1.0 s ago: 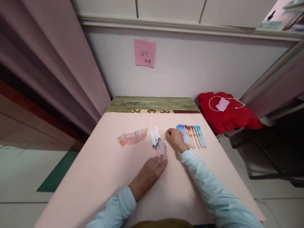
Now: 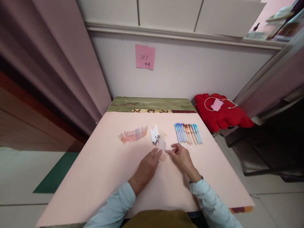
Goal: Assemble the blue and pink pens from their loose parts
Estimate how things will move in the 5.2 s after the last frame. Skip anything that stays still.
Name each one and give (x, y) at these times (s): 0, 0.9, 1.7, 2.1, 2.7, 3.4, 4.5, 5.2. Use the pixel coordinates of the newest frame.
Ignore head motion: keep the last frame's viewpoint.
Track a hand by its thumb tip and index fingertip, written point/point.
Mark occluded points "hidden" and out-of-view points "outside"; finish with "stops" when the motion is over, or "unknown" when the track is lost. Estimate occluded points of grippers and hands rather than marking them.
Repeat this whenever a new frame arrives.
left hand: (155, 160)/(162, 151) (154, 160)/(156, 154) (146, 145)/(144, 122) (150, 154)/(150, 156) (149, 165)/(148, 170) (141, 129)/(154, 154) (121, 134)/(117, 139) (119, 135)/(116, 140)
right hand: (168, 151)/(171, 148) (165, 156)/(166, 151) (165, 145)/(167, 122) (163, 150)/(165, 154) (159, 168)/(163, 175) (171, 127)/(163, 151) (173, 147)/(173, 156) (172, 145)/(172, 154)

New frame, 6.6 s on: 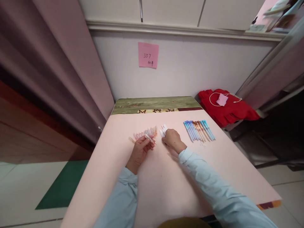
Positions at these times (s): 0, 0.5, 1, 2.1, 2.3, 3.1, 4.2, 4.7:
peach pen upper barrel with clip: (148, 137) (149, 138) (148, 137) (149, 137) (155, 139) (149, 136) (151, 139) (153, 140)
white ink refill: hidden hidden (165, 134) (161, 142) (162, 143) (154, 140) (159, 143) (161, 144)
translucent peach pen lower barrel: (174, 157) (174, 157) (174, 157) (174, 157) (174, 157) (174, 157) (170, 151) (170, 152)
right hand: (166, 139)/(167, 136) (166, 138)/(166, 136) (168, 139)/(168, 141) (168, 145)/(169, 144) (167, 145)/(168, 145) (189, 137)/(188, 137) (176, 154)/(176, 154) (177, 155)/(175, 154)

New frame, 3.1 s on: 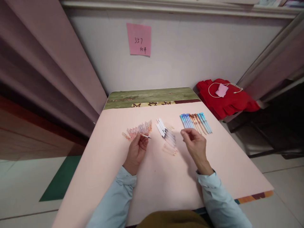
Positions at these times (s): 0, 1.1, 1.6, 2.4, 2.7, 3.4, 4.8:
peach pen upper barrel with clip: (140, 133) (142, 135) (144, 136) stops
white ink refill: (146, 136) (151, 139) (153, 141) (154, 141) hidden hidden hidden
translucent peach pen lower barrel: (169, 152) (162, 148) (163, 149) (160, 145) (157, 142) stops
left hand: (140, 133)/(141, 135) (142, 133)/(144, 137) (143, 134)/(146, 137) (146, 135)/(149, 139) (148, 136)/(150, 139) (149, 136)/(150, 138) (150, 137)/(151, 139)
right hand: (183, 132)/(182, 133) (169, 151)/(169, 150) (169, 152)/(168, 150) (166, 148)/(164, 146) (162, 144)/(161, 141) (162, 144)/(164, 138) (161, 147)/(163, 144)

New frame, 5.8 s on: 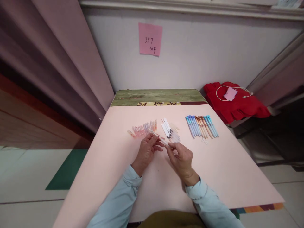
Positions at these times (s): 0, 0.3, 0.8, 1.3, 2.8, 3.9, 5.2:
peach pen upper barrel with clip: (153, 134) (151, 134) (152, 134) (151, 134) (157, 131) (224, 121) (217, 145)
translucent peach pen lower barrel: (164, 142) (163, 143) (164, 143) (163, 143) (168, 144) (229, 133) (225, 157)
left hand: (157, 137)/(158, 138) (158, 138)/(158, 141) (159, 138)/(161, 139) (160, 139)/(160, 140) (168, 139)/(166, 142) (145, 142)/(144, 144) (129, 136)/(126, 137)
right hand: (168, 147)/(169, 146) (167, 147)/(168, 147) (168, 147)/(167, 146) (167, 146)/(167, 146) (168, 148)/(169, 149) (229, 130)/(227, 135) (228, 162)/(230, 163)

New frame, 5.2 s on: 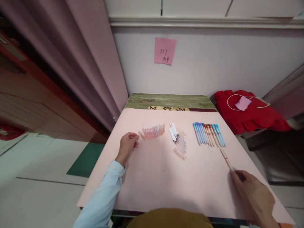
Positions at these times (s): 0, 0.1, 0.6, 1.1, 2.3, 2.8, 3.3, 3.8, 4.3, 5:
translucent peach pen lower barrel: (230, 167) (230, 167) (235, 172) stops
peach pen upper barrel with clip: (141, 135) (141, 134) (138, 133) (149, 136) (162, 141) (166, 154) (152, 144) (154, 145) (155, 145) (162, 148)
white ink refill: hidden hidden hidden (172, 131) (180, 148) (177, 156) (159, 143) (162, 145) (167, 148) (173, 154)
left hand: (140, 135)/(137, 136) (143, 134)/(139, 136) (141, 135)/(139, 137) (153, 135)/(153, 136) (165, 141)/(166, 140) (171, 152)/(172, 154) (151, 145)/(151, 143) (155, 147)/(155, 144) (160, 146)/(162, 148) (170, 150)/(169, 152)
right hand: (233, 171)/(235, 174) (233, 171)/(237, 173) (182, 141)/(180, 142) (173, 138)/(175, 137) (190, 156)/(190, 159) (184, 160)/(181, 159) (187, 156)/(186, 157) (185, 156)/(185, 153) (192, 160)/(190, 155) (188, 162)/(187, 156)

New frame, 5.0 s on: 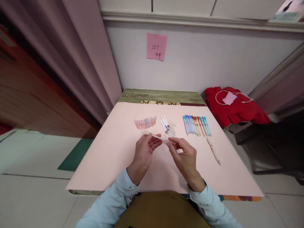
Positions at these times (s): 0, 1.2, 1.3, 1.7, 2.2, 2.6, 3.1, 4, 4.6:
peach pen upper barrel with clip: (148, 134) (146, 132) (147, 132) (147, 129) (142, 131) (141, 131) (143, 131) (147, 131) (207, 143)
translucent peach pen lower barrel: (166, 141) (160, 138) (160, 138) (161, 137) (158, 136) (156, 137) (157, 138) (159, 140) (212, 153)
left hand: (154, 134)/(154, 136) (152, 132)/(152, 136) (153, 132)/(152, 136) (154, 130)/(153, 134) (149, 130)/(148, 133) (147, 130)/(147, 134) (149, 131)/(148, 134) (155, 133)/(152, 136) (160, 142)/(157, 144)
right hand: (170, 144)/(170, 139) (166, 142)/(167, 141) (166, 142)/(168, 140) (167, 139)/(168, 142) (161, 140)/(164, 137) (161, 139)/(162, 138) (159, 142)/(163, 138) (162, 143)/(162, 145) (211, 154)/(213, 159)

